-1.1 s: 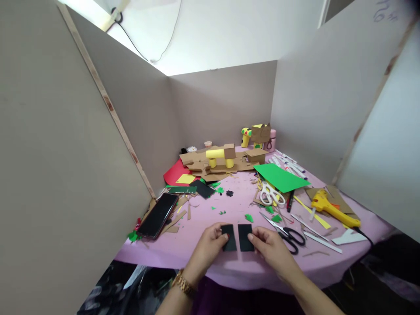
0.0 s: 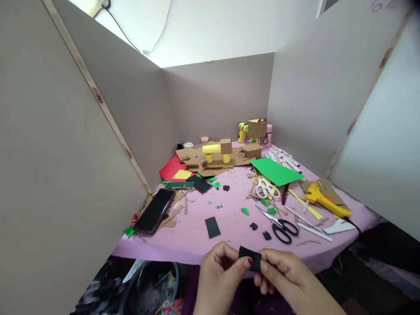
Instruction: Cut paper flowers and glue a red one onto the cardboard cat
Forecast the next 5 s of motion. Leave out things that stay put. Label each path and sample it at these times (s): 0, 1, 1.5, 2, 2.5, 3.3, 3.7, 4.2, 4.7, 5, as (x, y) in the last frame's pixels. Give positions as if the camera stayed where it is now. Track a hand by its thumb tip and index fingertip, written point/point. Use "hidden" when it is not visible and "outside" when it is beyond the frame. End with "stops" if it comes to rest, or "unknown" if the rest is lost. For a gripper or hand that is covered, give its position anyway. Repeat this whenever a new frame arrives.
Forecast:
black paper piece: (250, 259) (250, 257) (250, 260) (248, 254) (252, 249) (256, 263) stops
left hand: (251, 259)/(235, 266) (247, 256)/(246, 269) (245, 250)/(246, 263) (251, 255)/(249, 273) (249, 264)/(250, 253) (255, 275)/(257, 278) (259, 268)/(251, 274) (262, 268)/(251, 258) (261, 266)/(257, 270) (259, 272)/(252, 263)
right hand: (253, 259)/(257, 285) (252, 258)/(263, 283) (251, 257)/(262, 279) (252, 253)/(259, 272) (256, 249)/(262, 267) (259, 263)/(266, 274) (265, 268)/(268, 290) (264, 267)/(273, 292) (261, 266)/(266, 285) (262, 260)/(266, 280)

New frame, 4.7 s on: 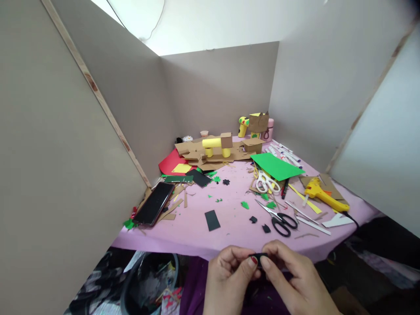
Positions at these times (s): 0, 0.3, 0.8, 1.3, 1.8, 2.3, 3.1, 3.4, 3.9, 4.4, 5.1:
black paper piece: (258, 259) (257, 258) (261, 265) (260, 265) (260, 267) (257, 265) (256, 263) (255, 263) (255, 260) stops
left hand: (261, 258)/(257, 261) (259, 264)/(252, 255) (255, 266)/(255, 261) (254, 271)/(254, 276) (255, 268)/(250, 276) (252, 263)/(246, 275) (251, 264)/(251, 265) (247, 260)/(252, 261) (250, 256)/(249, 258) (257, 263)/(252, 262) (244, 256)/(248, 254)
right hand: (261, 258)/(266, 275) (262, 252)/(266, 272) (263, 254)/(268, 271) (260, 256)/(265, 277) (261, 260)/(260, 278) (260, 264)/(257, 277) (255, 262)/(258, 279) (256, 261)/(259, 275) (255, 270)/(248, 258) (256, 266)/(252, 262) (254, 258)/(264, 278)

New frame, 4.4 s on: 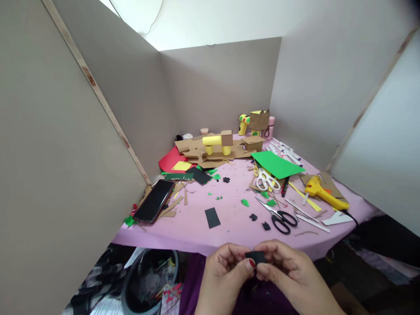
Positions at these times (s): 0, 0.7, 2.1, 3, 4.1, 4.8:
left hand: (258, 260)/(252, 260) (245, 254)/(249, 251) (246, 249)/(239, 247) (256, 262)/(256, 269) (245, 263)/(257, 266) (251, 263)/(254, 264)
right hand: (256, 263)/(252, 259) (255, 256)/(264, 275) (250, 274)/(252, 250) (255, 255)/(260, 274) (251, 246)/(258, 263) (250, 250)/(256, 264)

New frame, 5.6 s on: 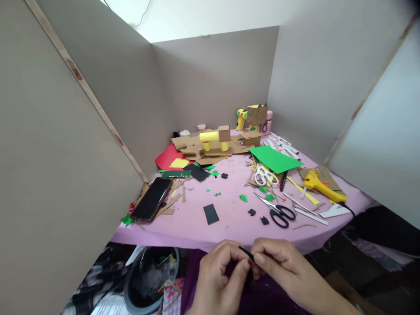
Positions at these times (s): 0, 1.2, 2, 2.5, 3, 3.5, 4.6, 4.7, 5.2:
black paper piece: (248, 255) (250, 257) (260, 265) (259, 264) (258, 264) (260, 265) (266, 269) stops
left hand: (246, 261)/(251, 271) (249, 264)/(252, 275) (259, 271)/(260, 282) (257, 267)/(258, 278) (259, 267)/(257, 277) (252, 275)/(261, 280) (262, 277)/(266, 287) (261, 274)/(263, 285) (261, 271)/(262, 283)
right hand: (250, 253)/(258, 276) (259, 265)/(268, 289) (262, 267)/(271, 290) (262, 269)/(274, 300) (262, 276)/(271, 301) (264, 272)/(274, 298) (269, 274)/(275, 300) (266, 275)/(276, 303) (265, 283)/(278, 305)

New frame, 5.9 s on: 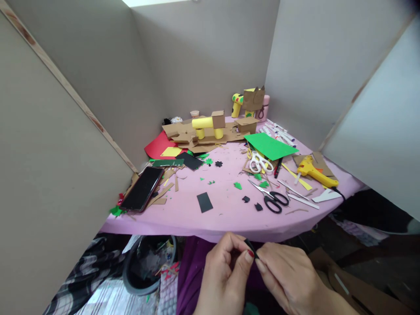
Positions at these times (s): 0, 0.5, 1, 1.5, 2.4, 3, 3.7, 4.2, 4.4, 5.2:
black paper piece: (251, 249) (252, 247) (254, 251) (253, 252) (258, 258) (253, 253) (254, 260) stops
left hand: (252, 251)/(251, 262) (249, 253)/(253, 260) (251, 258)/(253, 262) (255, 260)/(250, 266) (256, 267)/(259, 270) (252, 260)/(251, 250) (253, 265)/(252, 275) (250, 263)/(250, 273) stops
right hand: (260, 262)/(260, 280) (259, 259)/(273, 285) (261, 261)/(273, 289) (261, 260)/(270, 286) (257, 256)/(269, 288) (255, 255)/(264, 279) (255, 259)/(261, 278) (255, 273)/(264, 290) (256, 272)/(267, 292) (261, 265)/(267, 286)

